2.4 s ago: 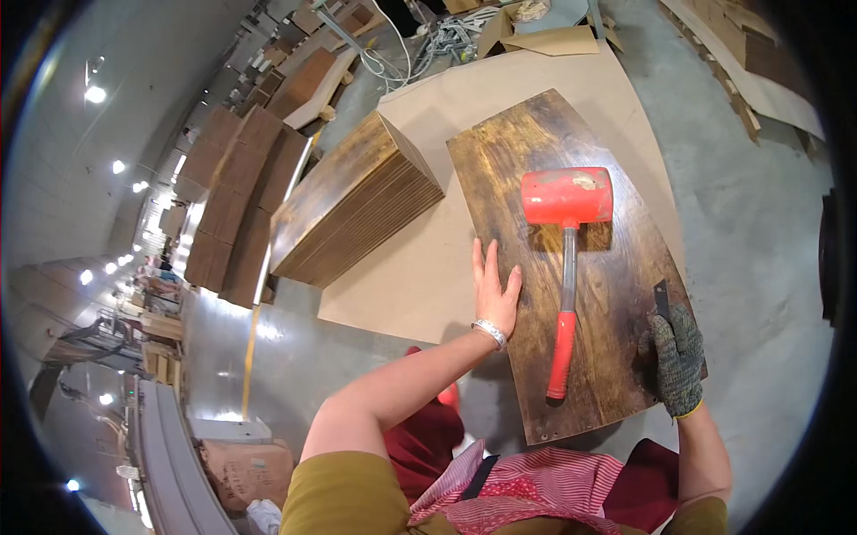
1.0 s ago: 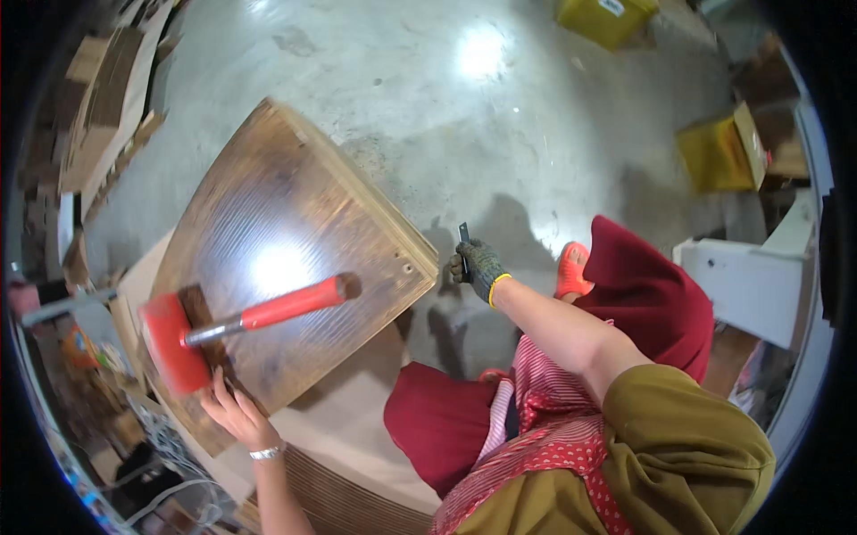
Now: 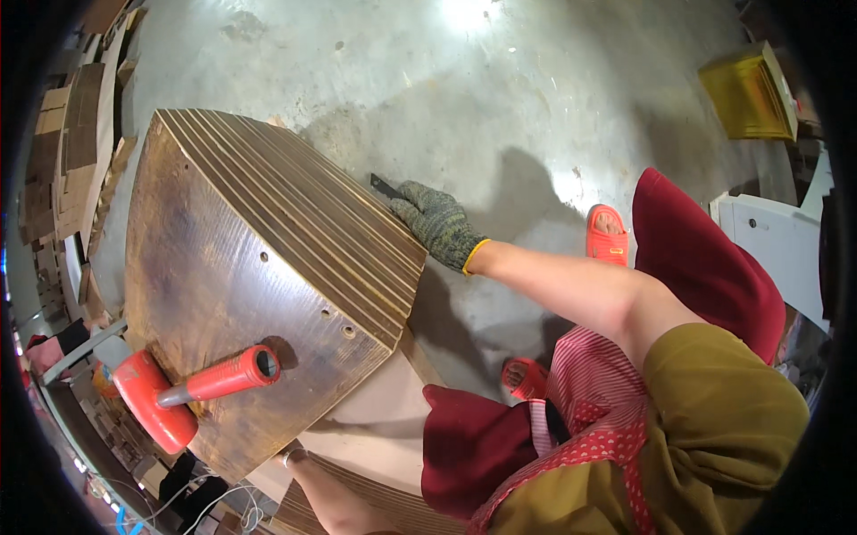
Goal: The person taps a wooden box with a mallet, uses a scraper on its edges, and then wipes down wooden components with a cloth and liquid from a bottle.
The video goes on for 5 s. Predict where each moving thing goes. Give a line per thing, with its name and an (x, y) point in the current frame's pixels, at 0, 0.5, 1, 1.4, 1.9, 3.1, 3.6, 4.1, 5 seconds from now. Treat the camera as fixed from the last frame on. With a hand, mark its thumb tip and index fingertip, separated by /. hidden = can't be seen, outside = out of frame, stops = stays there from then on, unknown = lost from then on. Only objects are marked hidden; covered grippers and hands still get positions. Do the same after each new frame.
red rubber mallet: (177, 395) (177, 395) (177, 395) (177, 395) (177, 395) (182, 392) (194, 416) (385, 461) (334, 77)
flat metal scraper blade: (387, 189) (384, 192) (384, 189) (373, 185) (371, 176) (303, 102) (231, 214) (194, 309) (194, 309)
left hand: (258, 448)/(260, 430) (258, 434)/(257, 427) (257, 428)/(256, 424) (254, 426)/(254, 419) (250, 422)/(252, 414) (223, 408)/(194, 365) (234, 420)/(223, 394) (652, 434)/(666, 378) (422, 284)/(423, 277)
right hand: (394, 204)/(395, 196) (390, 204)/(389, 192) (391, 203)/(382, 184) (384, 205)/(392, 189) (378, 191)/(369, 172) (354, 128)/(329, 98) (243, 322)/(213, 298) (432, 473)/(406, 459) (367, 80)/(356, 73)

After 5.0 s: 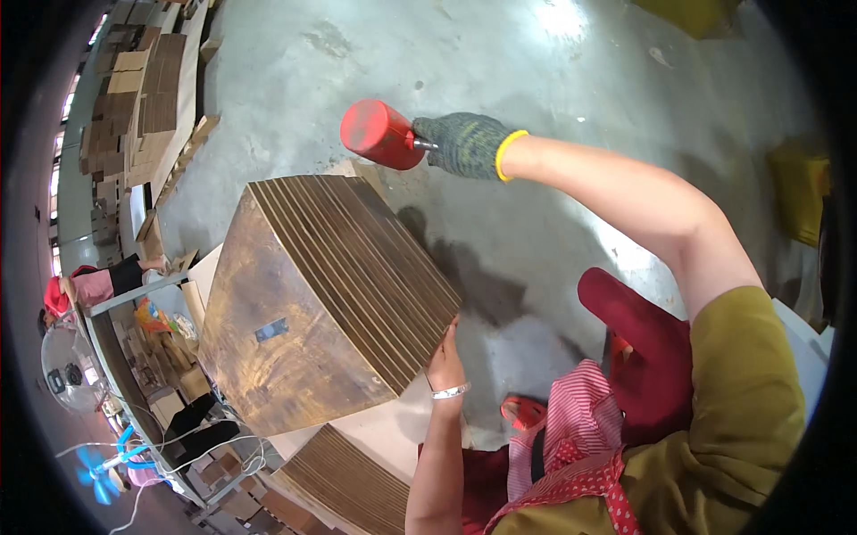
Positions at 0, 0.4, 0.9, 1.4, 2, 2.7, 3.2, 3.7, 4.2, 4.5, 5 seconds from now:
red rubber mallet: (402, 139) (334, 126) (332, 145) (335, 140) (322, 142) (391, 121) (529, 261) (511, 275) (513, 283) (516, 284) (519, 288)
left hand: (450, 327)/(453, 318) (456, 330)/(456, 318) (452, 332)/(455, 319) (454, 328)/(457, 315) (451, 329)/(456, 316) (440, 352)/(443, 330) (444, 334)/(446, 324) stops
right hand: (430, 153)/(421, 141) (361, 126)/(346, 125) (358, 138)/(338, 144) (365, 138)/(346, 144) (354, 135)/(338, 137) (406, 139)/(402, 127) (538, 274)/(540, 272) (525, 289)/(523, 281) (533, 303)/(529, 286) (536, 302)/(527, 284) (537, 308)/(532, 289)

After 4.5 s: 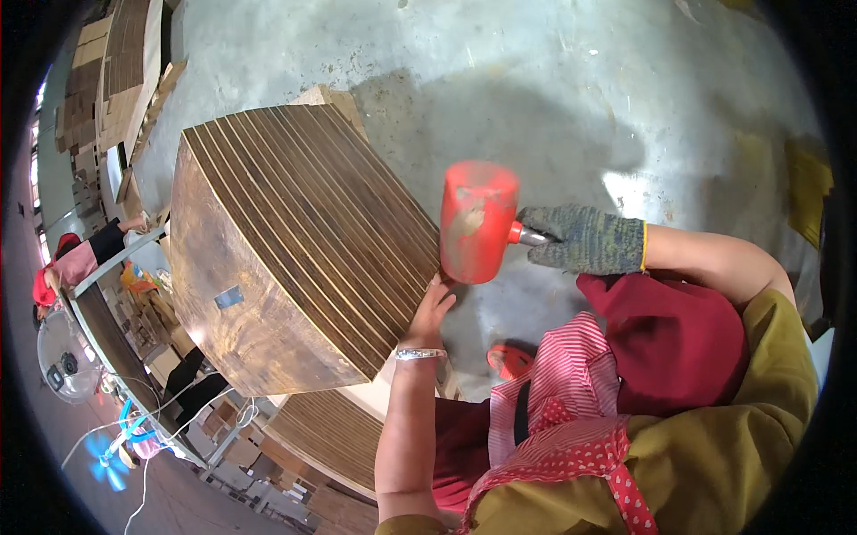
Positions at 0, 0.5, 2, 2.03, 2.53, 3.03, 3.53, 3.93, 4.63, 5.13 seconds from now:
red rubber mallet: (512, 231) (515, 237) (183, 271) (181, 274) (176, 260) stops
flat metal scraper blade: (229, 298) (229, 298) (229, 298) (229, 298) (238, 269) (255, 226) (421, 263) (507, 416) (485, 422) (501, 440)
left hand: (432, 275)/(437, 266) (431, 276)/(434, 265) (340, 344)/(297, 317) (343, 345)/(299, 319) (337, 341)/(289, 320) (280, 313)/(250, 287) (271, 328)/(248, 293) (263, 324)/(242, 289) (254, 320)/(230, 279) (257, 319)/(234, 280)
right hand: (535, 256)/(524, 232) (535, 262)/(529, 239) (191, 244)/(171, 238) (199, 236)/(181, 223) (268, 266)/(237, 257) (281, 225)/(263, 192) (461, 278)/(455, 235) (504, 434)/(512, 433) (475, 425)/(475, 423) (504, 448)/(499, 452)

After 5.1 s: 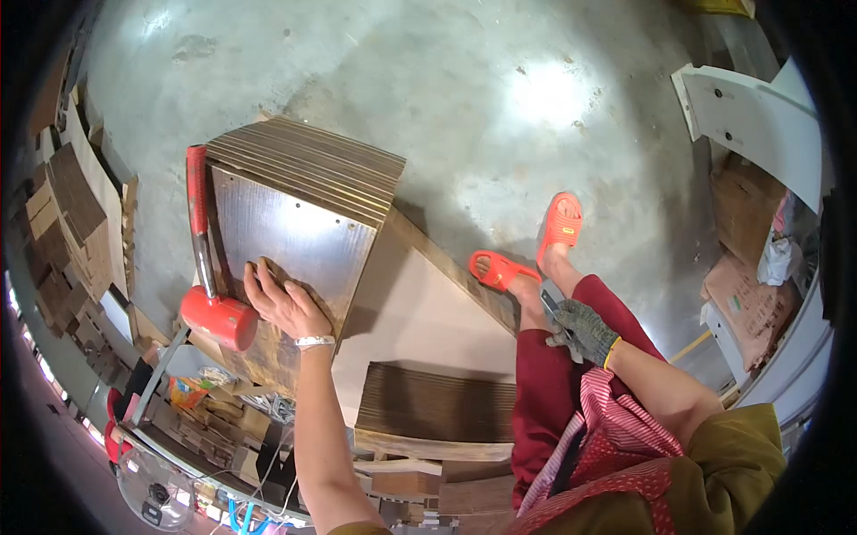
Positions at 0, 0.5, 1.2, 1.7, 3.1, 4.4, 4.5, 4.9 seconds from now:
flat metal scraper blade: (552, 308) (536, 302) (537, 302) (536, 305) (531, 309) (431, 144) (424, 136) (407, 153)
left hand: (289, 281)/(259, 261) (386, 239)/(349, 193) (377, 222)/(373, 201) (378, 218)/(372, 201) (381, 220)/(373, 204) (338, 270)/(304, 224) (336, 270)/(301, 226) (424, 219)/(422, 188)
right hand: (558, 312)/(557, 319) (543, 310)/(540, 315) (542, 307)/(542, 314) (545, 310)/(543, 317) (537, 319)/(538, 317) (429, 158)/(428, 158) (420, 151)/(420, 151) (400, 161)/(398, 164)

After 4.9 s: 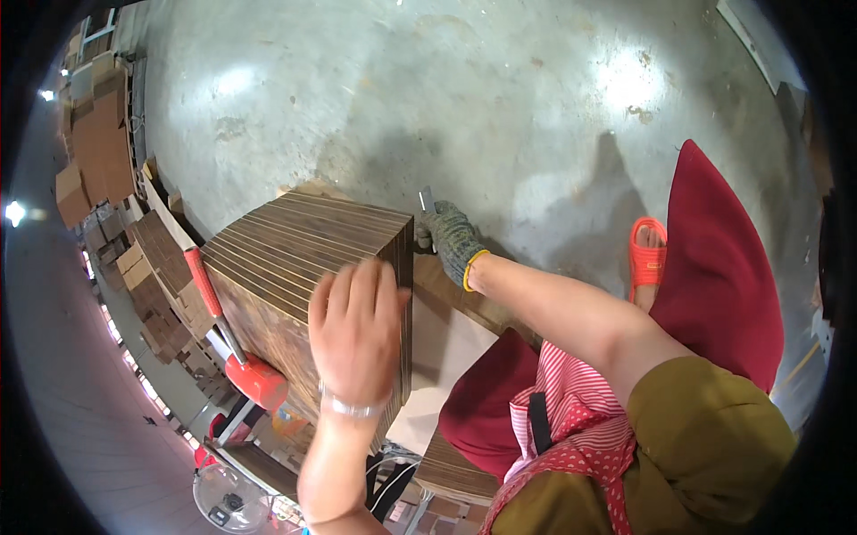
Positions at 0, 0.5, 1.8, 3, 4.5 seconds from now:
flat metal scraper blade: (427, 202) (419, 207) (327, 221) (421, 203) (413, 213)
left hand: (401, 298)/(384, 266) (383, 255)/(367, 247) (398, 276)/(401, 262) (305, 365)/(273, 333) unknown
right hand: (421, 213)/(421, 216) (409, 217)/(408, 225) (340, 226)/(342, 212) (426, 217)/(430, 210) (419, 225)/(421, 214)

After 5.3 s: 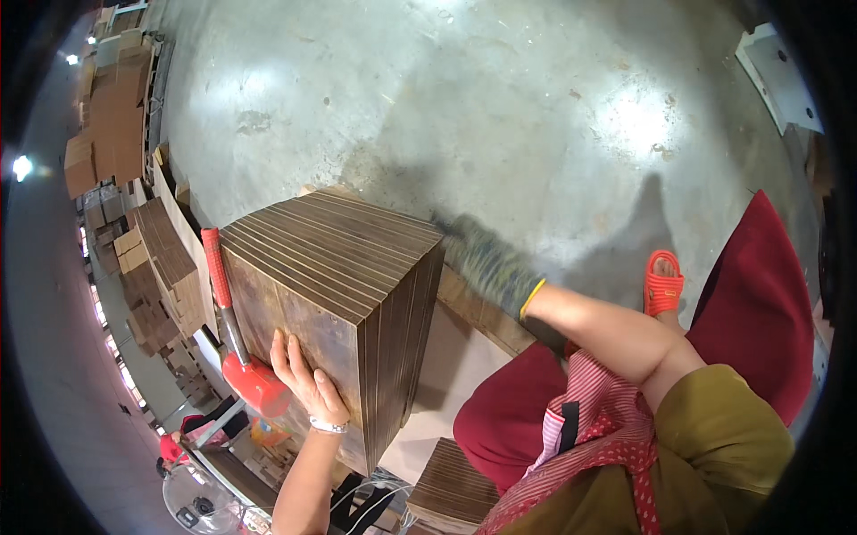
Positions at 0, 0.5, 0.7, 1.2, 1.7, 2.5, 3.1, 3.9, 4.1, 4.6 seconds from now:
flat metal scraper blade: (443, 225) (418, 253) (425, 241) (385, 278) (373, 304) (399, 265) (366, 296) (414, 257) (411, 251) (420, 237)
right hand: (438, 262)/(430, 238) (425, 275)/(424, 250) (420, 283)/(419, 259) (410, 299)/(398, 267) (404, 334)/(390, 309) (410, 340)/(403, 324) (403, 347)/(372, 313) (421, 294)/(396, 251) (439, 286)/(414, 260) (435, 265)/(417, 233)

